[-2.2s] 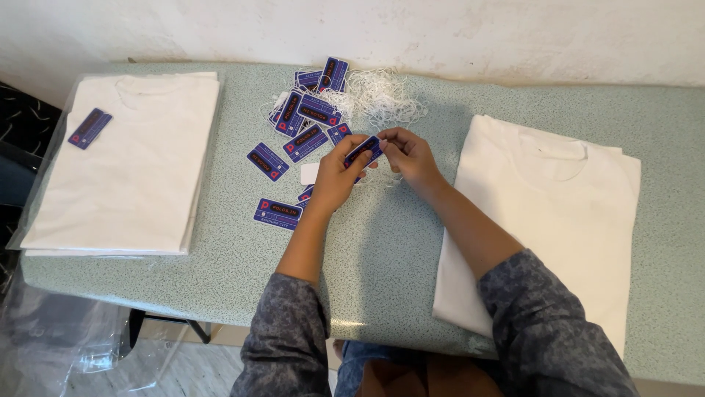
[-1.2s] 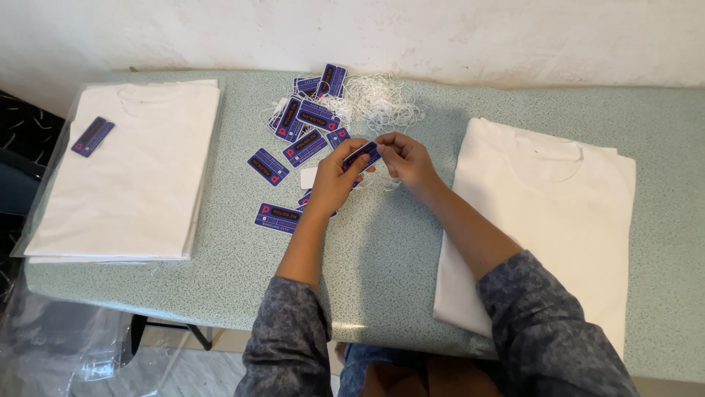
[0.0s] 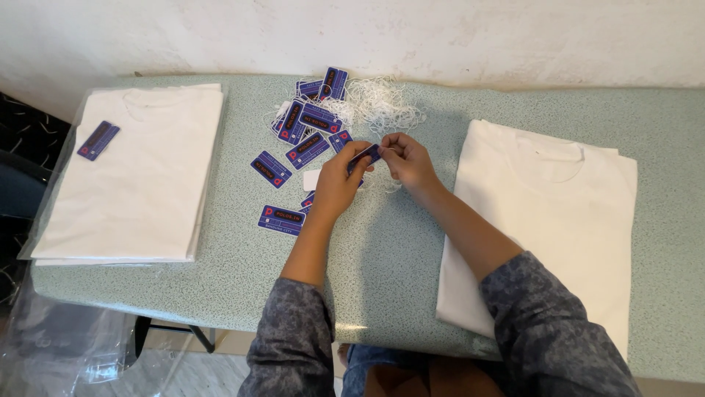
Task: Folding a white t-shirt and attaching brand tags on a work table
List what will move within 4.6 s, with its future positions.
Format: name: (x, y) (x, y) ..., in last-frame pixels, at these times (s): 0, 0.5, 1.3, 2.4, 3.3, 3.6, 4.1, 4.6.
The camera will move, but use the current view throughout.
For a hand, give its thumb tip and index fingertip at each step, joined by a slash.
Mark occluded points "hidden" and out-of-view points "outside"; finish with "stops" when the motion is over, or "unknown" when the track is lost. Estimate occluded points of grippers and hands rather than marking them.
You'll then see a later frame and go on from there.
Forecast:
purple brand tag: (363, 158) (364, 158) (364, 158) (364, 159) (341, 155) (417, 210) (483, 258) (483, 258)
white tag string: (388, 168) (389, 165) (385, 163) (378, 161) (384, 130) (472, 186) (535, 229) (536, 201)
left hand: (370, 160)/(376, 148) (371, 159)/(373, 148) (371, 157)/(366, 146) (367, 157)/(364, 147) (343, 147)/(325, 124) (435, 203)/(433, 183) (531, 231)/(524, 215) (543, 193)/(538, 190)
right hand: (381, 151)/(380, 148) (391, 142)/(382, 145) (390, 142)/(379, 133) (377, 149)/(370, 143) (412, 127)/(402, 134) (510, 172)/(497, 177) (558, 217)/(548, 212) (559, 196)/(537, 197)

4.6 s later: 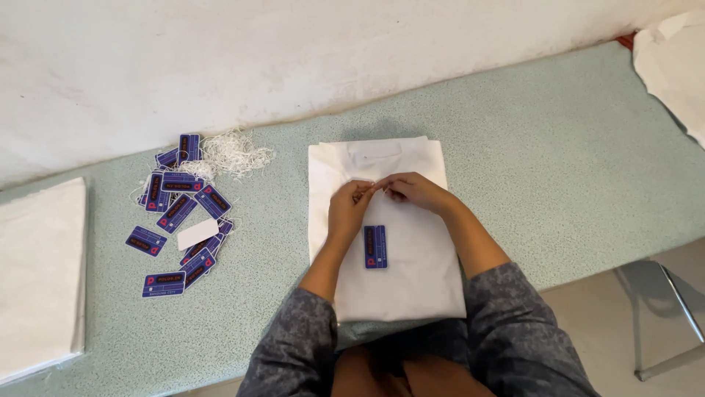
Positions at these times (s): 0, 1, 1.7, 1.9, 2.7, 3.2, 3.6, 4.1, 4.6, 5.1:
purple brand tag: (376, 246) (376, 246) (376, 246) (376, 246) (380, 239) (376, 233) (375, 234) (375, 232) (375, 232) (371, 224)
left hand: (373, 188)/(372, 185) (375, 190)/(375, 192) (373, 191)/(373, 192) (375, 194)/(374, 195) (381, 223)/(372, 203) (376, 220)/(368, 205) (375, 221)/(367, 204) (375, 220)/(368, 201) (376, 223)/(368, 207) (362, 191)/(348, 172)
right hand: (391, 185)/(380, 190) (383, 187)/(380, 184) (382, 187)/(380, 184) (381, 189)/(379, 186) (386, 175)/(385, 171) (380, 179)/(379, 176) (375, 182)/(377, 181) (379, 179)/(381, 177) (395, 180)/(378, 168) (398, 178)/(412, 157)

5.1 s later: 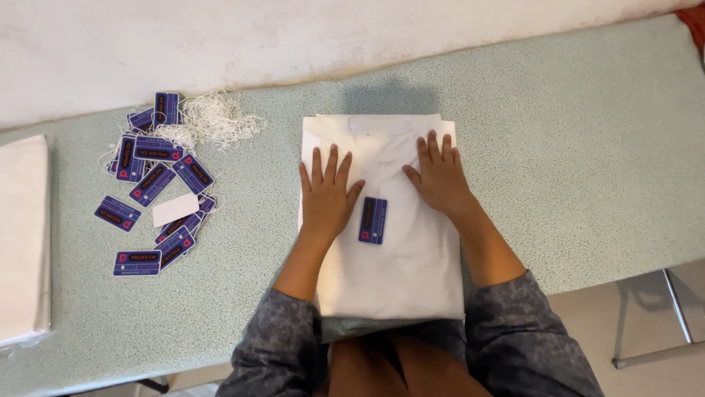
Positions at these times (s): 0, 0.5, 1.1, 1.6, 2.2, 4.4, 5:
clear plastic bag: hidden hidden outside outside outside outside (292, 296)
left hand: (363, 179)/(348, 155) (365, 232)/(338, 194) outside outside outside outside (387, 378)/(401, 374)
right hand: (404, 165)/(421, 142) (415, 163)/(436, 127) (273, 393)/(242, 371) (202, 346)/(185, 311) (210, 334)/(187, 302) (178, 347)/(170, 314) (415, 305)/(390, 290)

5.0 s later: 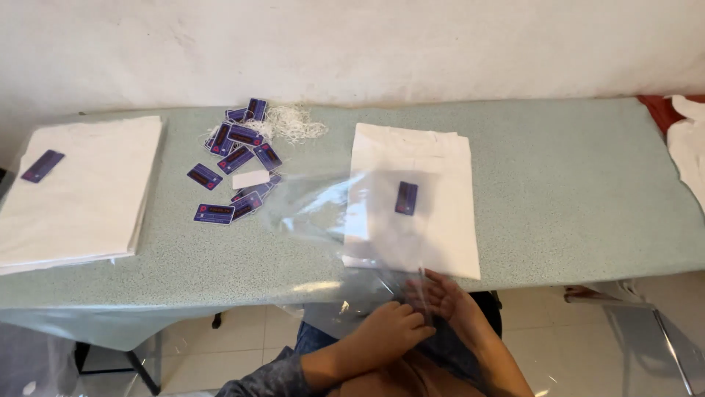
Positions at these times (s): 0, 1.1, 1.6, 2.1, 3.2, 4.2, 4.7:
purple brand tag: (407, 198) (407, 198) (407, 198) (407, 198) (467, 223) hidden hidden
folded white t-shirt: (411, 200) (411, 200) (411, 200) (411, 200) (456, 223) (490, 208) (475, 219)
clear plastic bag: (352, 248) (292, 264) (329, 203) (290, 211) (290, 212) (296, 202) (296, 210)
left hand: (419, 336)/(431, 335) (344, 357)/(369, 339) (220, 302)/(231, 285) (311, 276)/(303, 251) (320, 262)/(326, 260) (344, 246)/(347, 245) (360, 250)/(359, 244)
right hand: (446, 280)/(423, 272) (353, 176)/(337, 160) (439, 221)/(443, 195) (350, 279)/(350, 268) (551, 244)/(542, 229) (514, 194)/(515, 194) (473, 200)/(472, 183)

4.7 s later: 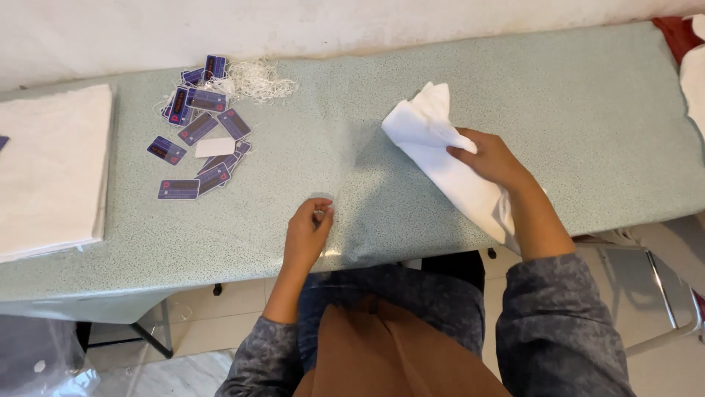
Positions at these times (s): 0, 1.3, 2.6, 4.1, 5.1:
folded white t-shirt: (457, 169) (414, 193) (413, 197) (391, 216) (379, 208)
clear plastic bag: (253, 176) (244, 180) (244, 183) (235, 188) (226, 195)
left hand: (331, 213)/(330, 207) (314, 204)/(314, 206) (324, 204)/(323, 204) (337, 217)/(335, 214) (326, 270)/(337, 283)
right hand: (450, 149)/(449, 131) (383, 179)/(389, 153) (348, 231)/(334, 222) (339, 162)/(331, 154) (337, 262)/(320, 240)

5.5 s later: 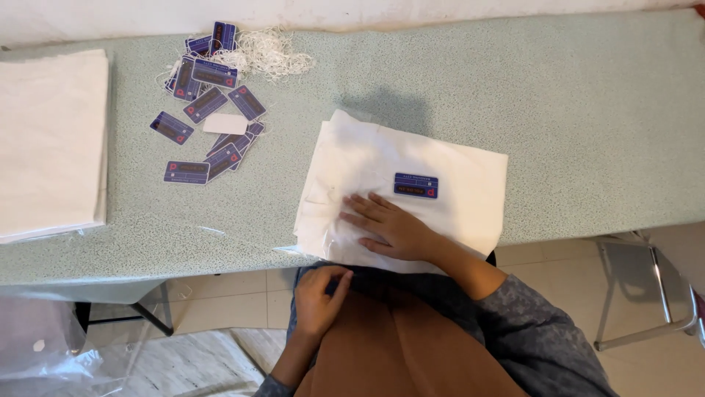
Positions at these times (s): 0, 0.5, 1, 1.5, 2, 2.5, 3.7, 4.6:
purple brand tag: (415, 185) (418, 186) (402, 178) (378, 170) (335, 163) (325, 159) (243, 156) (239, 149)
folded white t-shirt: (401, 193) (404, 195) (386, 187) (364, 184) (323, 178) (314, 175) (236, 174) (232, 173)
clear plastic bag: (245, 179) (253, 178) (252, 173) (253, 172) (254, 171) (258, 170) (234, 177) (244, 175)
left hand: (349, 275)/(346, 273) (336, 246)/(333, 247) (344, 247)/(342, 245) (342, 245)/(339, 245) (341, 245)/(341, 245) (338, 242)/(338, 240) (342, 251)/(346, 250) (313, 244)/(289, 214)
right hand: (359, 241)/(341, 214) (362, 245)/(343, 228) (330, 242)/(310, 227) (338, 250)/(316, 222) (300, 245)/(275, 224) (327, 237)/(313, 216) (245, 237)/(220, 212) (378, 174)/(388, 133)

